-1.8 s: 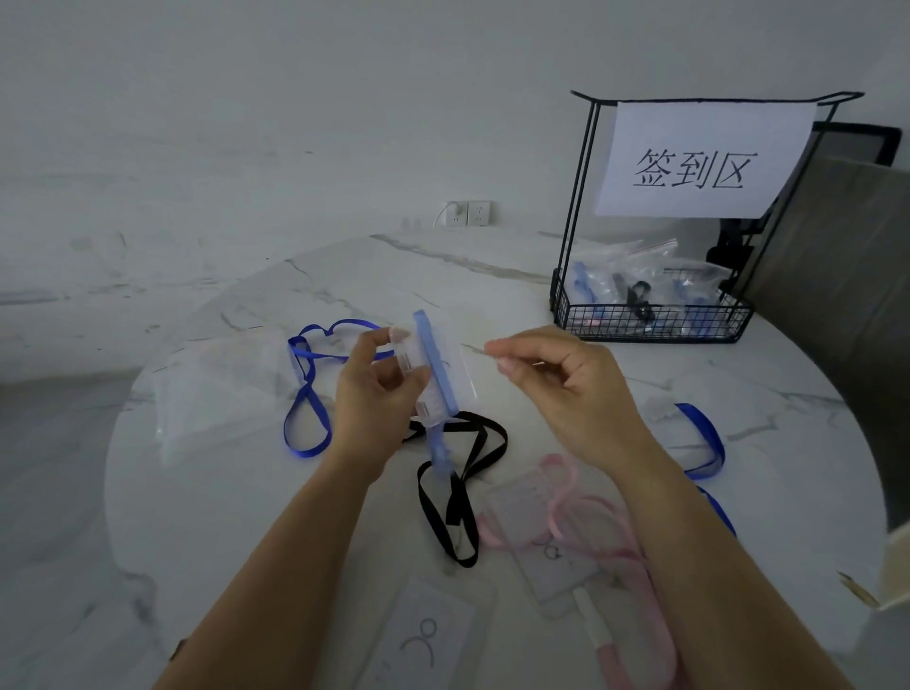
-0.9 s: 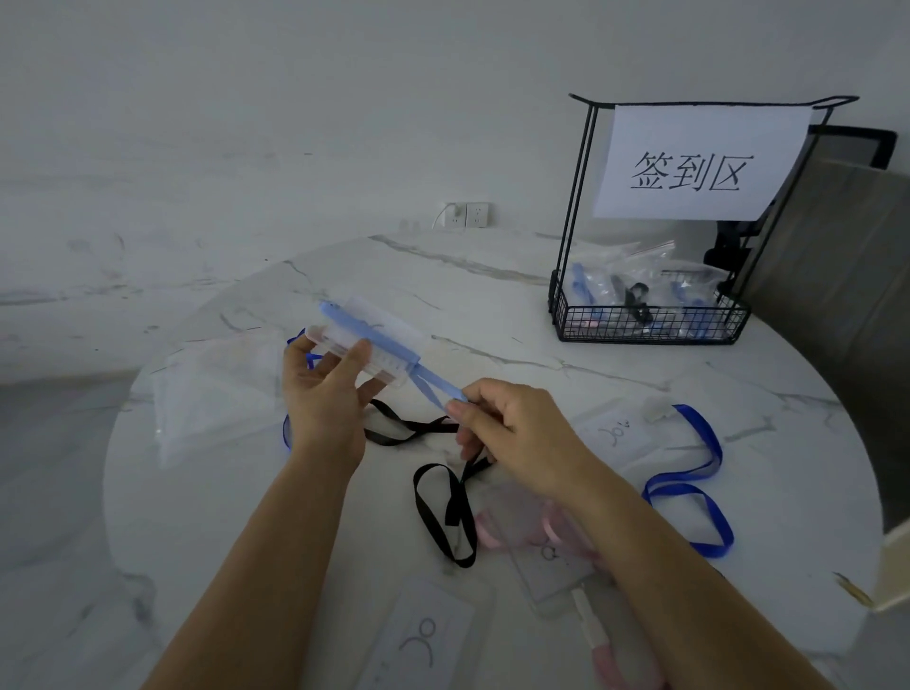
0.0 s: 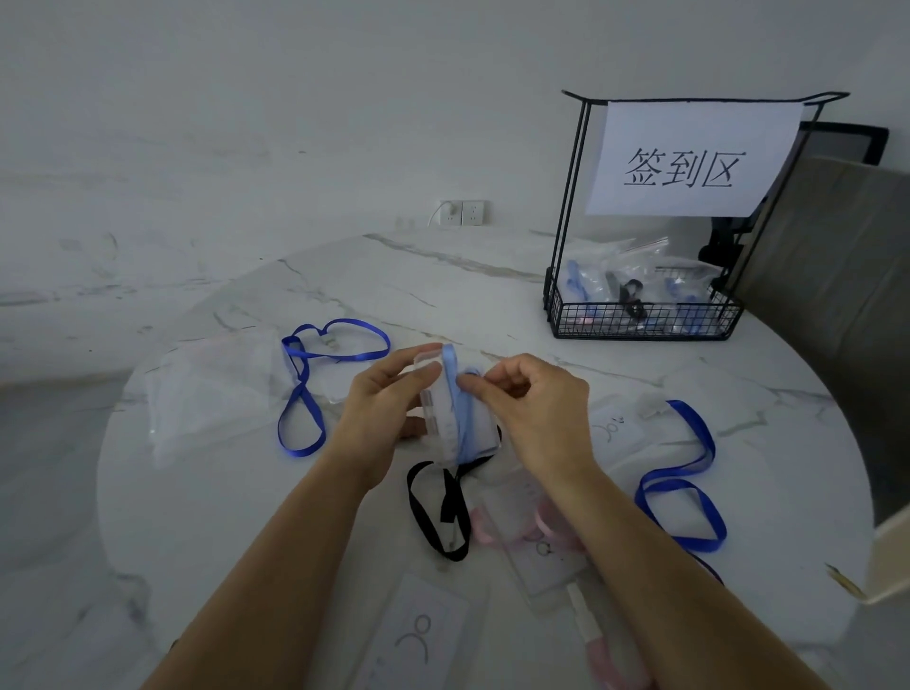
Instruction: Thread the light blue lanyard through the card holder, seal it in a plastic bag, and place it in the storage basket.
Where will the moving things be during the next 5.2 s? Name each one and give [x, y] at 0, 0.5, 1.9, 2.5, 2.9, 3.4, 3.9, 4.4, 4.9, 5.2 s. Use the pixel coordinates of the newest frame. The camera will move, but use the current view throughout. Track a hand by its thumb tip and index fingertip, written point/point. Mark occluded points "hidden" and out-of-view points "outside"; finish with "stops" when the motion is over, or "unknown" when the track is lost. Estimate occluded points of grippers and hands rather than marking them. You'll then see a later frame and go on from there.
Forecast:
clear card holder with light blue lanyard: [455, 404] [443, 382] [427, 359] [448, 362] [443, 372] [491, 361] [513, 366] [482, 372] [451, 370] [452, 390]
clear zip bag with red seal line: hidden hidden hidden hidden [192, 408] [313, 352] [405, 380] [430, 368] [458, 373] [444, 369]
left hand: [435, 363]/[448, 348] [427, 361]/[432, 344] [384, 363]/[389, 362] [391, 337]/[400, 364] [235, 389]/[227, 390] [329, 313]/[339, 306] [437, 373]/[411, 371] [423, 370]/[428, 367] [449, 379]/[453, 376] [415, 355]/[414, 355]
right hand: [464, 374]/[482, 375] [454, 386]/[457, 369] [501, 340]/[487, 324] [485, 359]/[494, 343] [475, 367]/[480, 351] [517, 353]/[524, 344] [539, 355]/[532, 343] [504, 370]/[492, 361] [479, 362]/[467, 375] [474, 372]/[464, 374]

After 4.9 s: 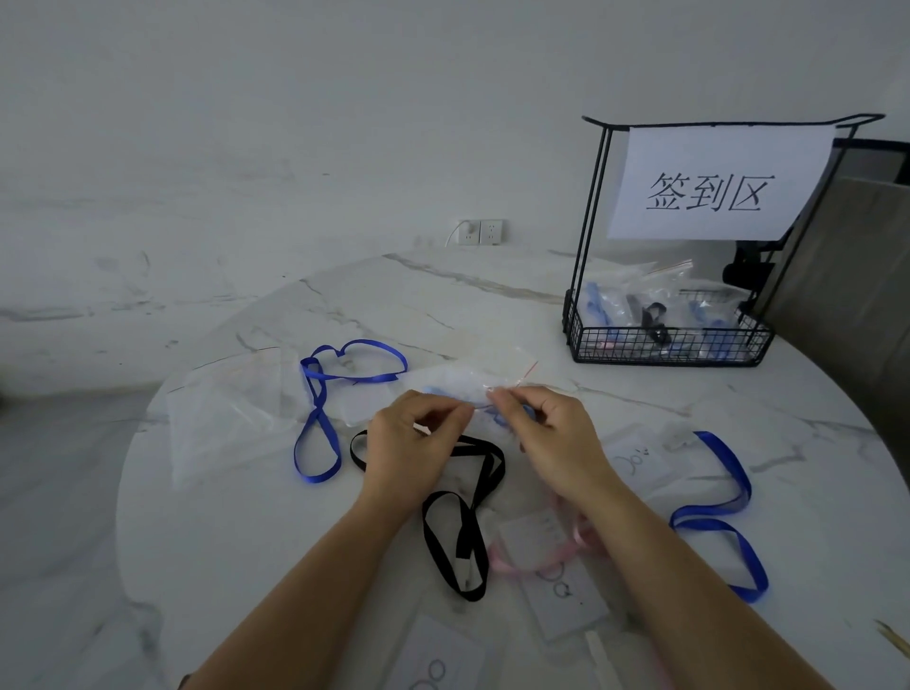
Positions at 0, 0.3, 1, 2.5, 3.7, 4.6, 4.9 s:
clear card holder with light blue lanyard: [469, 398] [469, 418] [528, 328] [469, 402] [461, 473] [498, 466] [504, 485]
clear zip bag with red seal line: [476, 401] [462, 397] [433, 384] [451, 430] [458, 455] [503, 442] [505, 462]
left hand: [467, 408]/[471, 405] [432, 383]/[432, 383] [416, 386]/[420, 382] [427, 356]/[423, 335] [448, 377]/[459, 382] [451, 365]/[463, 369] [448, 366]/[464, 369]
right hand: [497, 390]/[485, 404] [492, 400]/[482, 402] [571, 354]/[564, 321] [512, 393]/[521, 378] [493, 405]/[481, 417] [550, 347]/[516, 366] [552, 345]/[514, 376]

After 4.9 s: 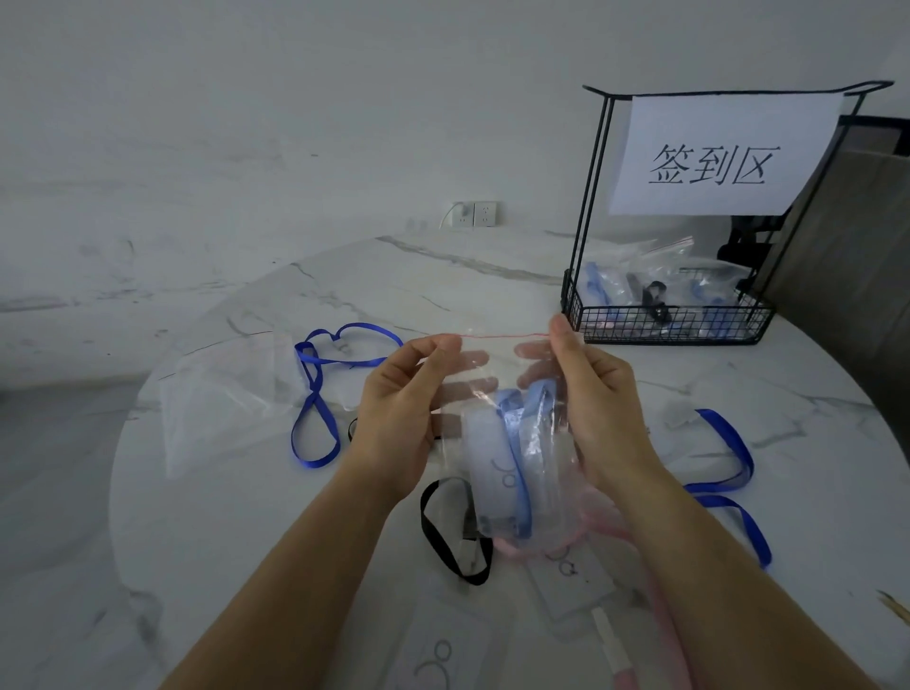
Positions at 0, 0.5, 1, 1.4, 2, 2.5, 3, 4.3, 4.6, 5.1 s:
clear card holder with light blue lanyard: [508, 464] [502, 471] [500, 458] [519, 474] [522, 480] [518, 481] [521, 482] [510, 481] stops
clear zip bag with red seal line: [509, 441] [509, 448] [509, 438] [522, 457] [525, 462] [522, 464] [524, 463] [514, 464] stops
left hand: [449, 344]/[465, 347] [456, 354]/[473, 363] [446, 349]/[456, 346] [482, 365]/[489, 360] [489, 370]/[494, 373] [489, 371]/[493, 375] [479, 364]/[487, 371] [491, 385]/[482, 358] stops
right hand: [556, 320]/[516, 354] [504, 360]/[500, 389] [524, 347]/[516, 353] [524, 363]/[533, 319] [517, 385]/[514, 376] [513, 385]/[515, 382] stops

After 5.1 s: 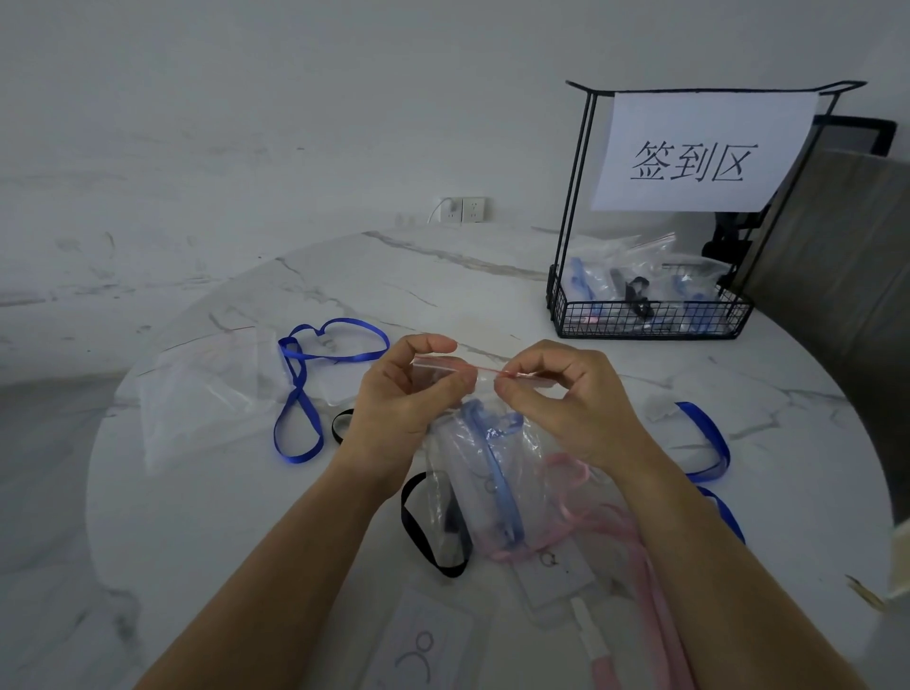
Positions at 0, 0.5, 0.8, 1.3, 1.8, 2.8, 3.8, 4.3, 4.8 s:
clear card holder with light blue lanyard: [486, 474] [483, 475] [481, 477] [473, 474] [476, 466] [475, 457] [657, 316] [719, 250] [683, 281]
clear zip bag with red seal line: [492, 460] [493, 459] [492, 460] [489, 452] [489, 448] [483, 443] [654, 306] [728, 242] [684, 275]
left hand: [467, 378]/[460, 351] [469, 377]/[457, 351] [470, 374]/[455, 349] [463, 368]/[443, 341] [450, 356]/[435, 337] [421, 347]/[439, 336] [558, 318]/[561, 319] [549, 326]/[562, 353] [550, 327]/[561, 351]
right hand: [496, 386]/[496, 381] [501, 382]/[501, 377] [500, 379]/[502, 373] [508, 363]/[510, 363] [506, 356]/[505, 354] [523, 343]/[502, 355] [681, 292]/[665, 301] [744, 245]/[750, 232] [685, 263]/[715, 295]

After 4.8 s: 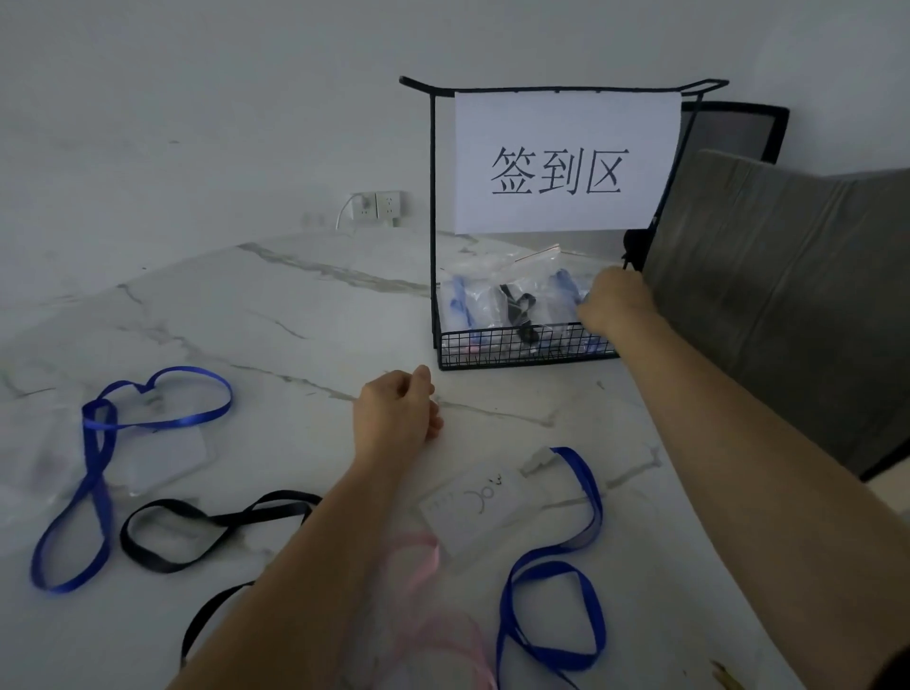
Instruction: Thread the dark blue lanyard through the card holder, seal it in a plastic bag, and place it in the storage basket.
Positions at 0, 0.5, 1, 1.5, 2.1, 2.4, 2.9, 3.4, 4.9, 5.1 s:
clear card holder with dark blue lanyard: [481, 501] [481, 501] [498, 537] [450, 559] [293, 627] [227, 632] [52, 583] [42, 611] [164, 465] [156, 470]
left hand: [416, 368]/[430, 395] [416, 376]/[431, 407] [403, 474]/[416, 473] [361, 516]/[377, 510] [339, 514]/[350, 491] [308, 527]/[334, 507] [249, 475]/[267, 456] [262, 470]/[258, 468] [264, 438]/[257, 432] [262, 442]/[242, 444]
right hand: [569, 280]/[601, 314] [512, 428]/[514, 401] [517, 461]/[545, 469] [480, 512]/[523, 487] [428, 462]/[436, 409] [419, 431]/[401, 454] [343, 534]/[343, 542] [310, 575]/[295, 633] [326, 481]/[322, 505] [321, 475]/[317, 519]

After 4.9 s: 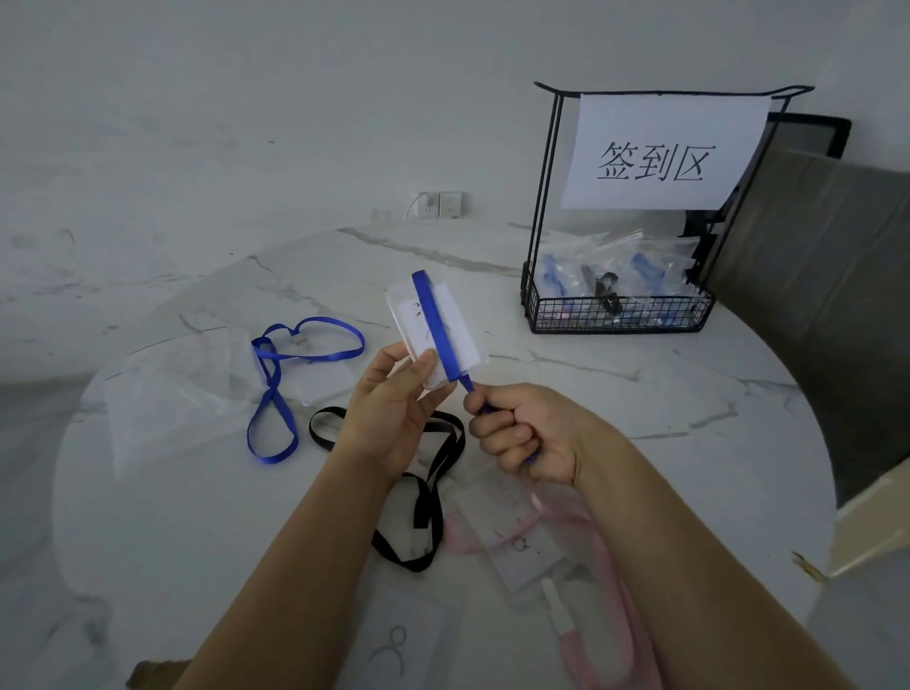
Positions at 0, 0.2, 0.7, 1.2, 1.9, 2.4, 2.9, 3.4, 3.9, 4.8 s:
clear card holder with dark blue lanyard: [435, 329] [425, 334] [428, 342] [497, 381] [490, 380] [500, 371] [493, 369] [485, 356] [485, 362] [472, 365]
left hand: [431, 354]/[427, 348] [425, 359]/[414, 358] [428, 365]/[412, 363] [481, 398]/[482, 388] [480, 392]/[485, 368] [485, 389]/[509, 365] [473, 385]/[493, 368] [462, 364]/[471, 356] [462, 370]/[473, 357] [442, 361]/[442, 361]
right hand: [470, 395]/[478, 405] [470, 388]/[470, 418] [483, 367]/[471, 352] [506, 352]/[521, 343] [495, 367]/[492, 354] [512, 374]/[500, 362] [497, 351]/[496, 359] [510, 341]/[496, 350] [498, 365]/[495, 373] [503, 356]/[503, 346]

